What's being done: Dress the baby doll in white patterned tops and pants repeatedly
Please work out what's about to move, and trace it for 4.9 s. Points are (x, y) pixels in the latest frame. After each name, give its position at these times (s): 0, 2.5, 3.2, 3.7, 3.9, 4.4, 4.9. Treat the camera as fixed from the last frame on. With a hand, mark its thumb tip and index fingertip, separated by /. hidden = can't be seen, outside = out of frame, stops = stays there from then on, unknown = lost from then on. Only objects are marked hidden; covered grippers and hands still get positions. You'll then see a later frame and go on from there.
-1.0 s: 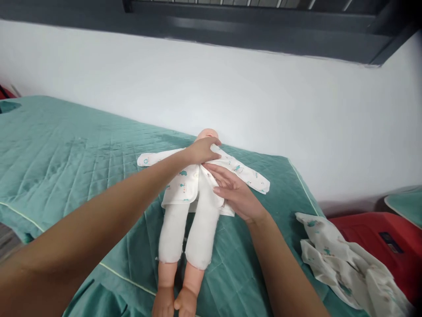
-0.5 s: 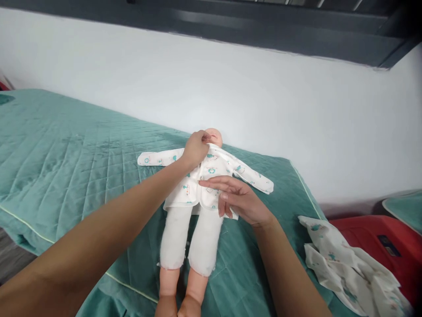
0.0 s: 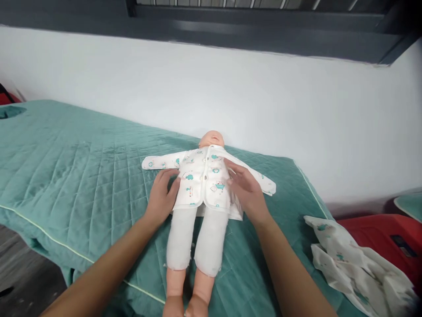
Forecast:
white patterned baby top: (206, 178) (215, 174) (214, 175) (213, 175) (212, 174) (210, 174) (211, 169)
left hand: (179, 178)/(182, 172) (173, 146)/(184, 147) (151, 150)/(157, 149) (153, 154)/(147, 148) (165, 161)/(163, 150) (182, 202)/(191, 190) (193, 190)/(195, 189)
right hand: (227, 179)/(226, 165) (255, 168)/(250, 170) (261, 176)/(264, 170) (289, 176)/(291, 173) (264, 189)/(277, 179) (229, 209)/(225, 196) (234, 201)/(232, 203)

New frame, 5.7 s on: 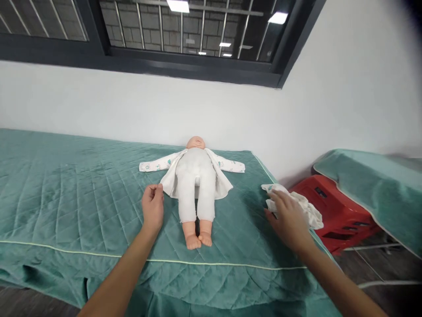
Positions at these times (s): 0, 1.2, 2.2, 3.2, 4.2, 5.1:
white patterned baby pants: (300, 206) (213, 187) (183, 214) (190, 211) (194, 227) (187, 223)
left hand: (162, 185)/(162, 190) (211, 268)/(191, 220) (184, 185)/(194, 138) (202, 99)/(194, 102) (195, 202)/(201, 198) (196, 194)/(206, 195)
right hand: (265, 207)/(266, 195) (235, 182)/(227, 185) (233, 155)/(227, 146) unknown

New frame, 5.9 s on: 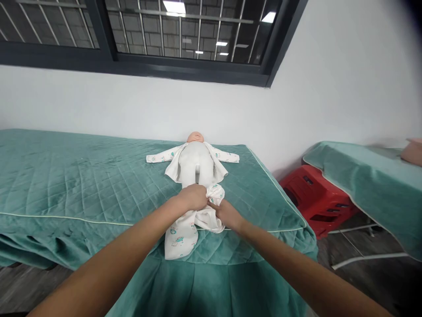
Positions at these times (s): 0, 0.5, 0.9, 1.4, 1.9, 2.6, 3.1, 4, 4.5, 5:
white patterned baby pants: (196, 217) (198, 206) (197, 189) (194, 181) (191, 179) (187, 182) (194, 182) (194, 182) (196, 192) (206, 198)
left hand: (213, 201)/(208, 198) (214, 192)/(215, 192) (213, 170)/(212, 171) (203, 161)/(201, 163) (189, 162)/(190, 162) (187, 161)/(188, 163) (192, 172)/(194, 169) (189, 171)/(192, 168) (192, 177)/(194, 177) (201, 197)/(201, 193)

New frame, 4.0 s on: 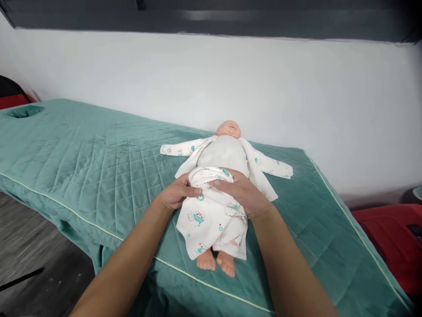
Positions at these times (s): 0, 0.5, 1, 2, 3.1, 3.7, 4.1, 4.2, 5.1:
baby doll: (223, 163) (223, 163) (223, 170) (223, 173) (224, 174) (223, 169) (223, 169) (223, 169) (224, 172)
white patterned baby pants: (211, 211) (210, 233) (225, 250) (210, 242) (209, 236) (206, 222) (209, 215) stops
left hand: (204, 192)/(212, 182) (208, 210)/(212, 204) (217, 264)/(219, 240) (195, 234)/(195, 229) (192, 224)/(189, 213) (193, 190)/(198, 186) (194, 185)/(197, 178) (192, 191)/(191, 186) (194, 209)/(190, 205)
right hand: (214, 182)/(205, 175) (208, 202)/(205, 194) (214, 217)/(214, 211) (207, 217)/(203, 208) (210, 217)/(205, 207) (213, 205)/(211, 197) (217, 189)/(217, 188) (216, 189)/(216, 188) (215, 206)/(208, 200)

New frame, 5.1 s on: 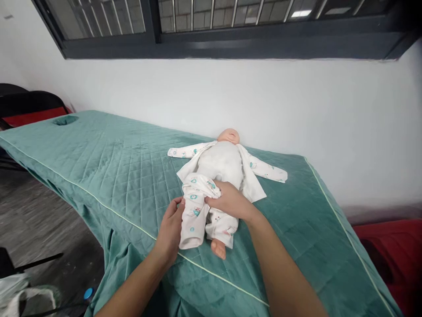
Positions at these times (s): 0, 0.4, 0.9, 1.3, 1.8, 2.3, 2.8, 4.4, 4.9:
white patterned baby pants: (203, 207) (203, 202) (211, 200) (210, 193) (207, 192) (211, 193) (211, 197) stops
left hand: (188, 198)/(188, 197) (186, 182)/(185, 182) (200, 155)/(200, 157) (221, 178)/(220, 181) (211, 164)/(213, 162) (208, 153)/(205, 155) (204, 160)/(200, 163) (197, 168)/(201, 169) (199, 168)/(202, 169)
right hand: (207, 198)/(202, 193) (208, 192)/(202, 184) (227, 174)/(224, 175) (225, 177)/(226, 179) (219, 192)/(226, 191) (243, 165)/(247, 170) (239, 170)/(244, 172) (235, 177)/(233, 172) (236, 180)/(233, 174)

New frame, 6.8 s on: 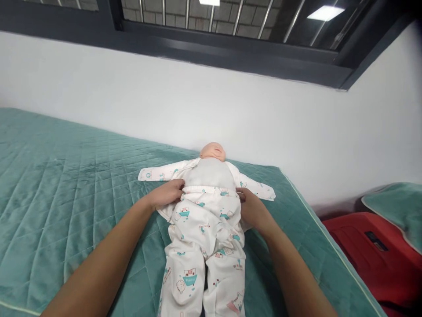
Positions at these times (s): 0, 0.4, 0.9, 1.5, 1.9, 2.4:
left hand: (185, 196)/(186, 193) (190, 198)/(196, 198) (192, 195)/(191, 196) (186, 189)/(185, 180) (193, 188)/(195, 183) (200, 196)/(200, 189)
right hand: (233, 201)/(230, 192) (230, 203)/(224, 193) (233, 198)/(227, 190) (234, 199)/(232, 197) (230, 197)/(230, 190) (234, 187)/(236, 187)

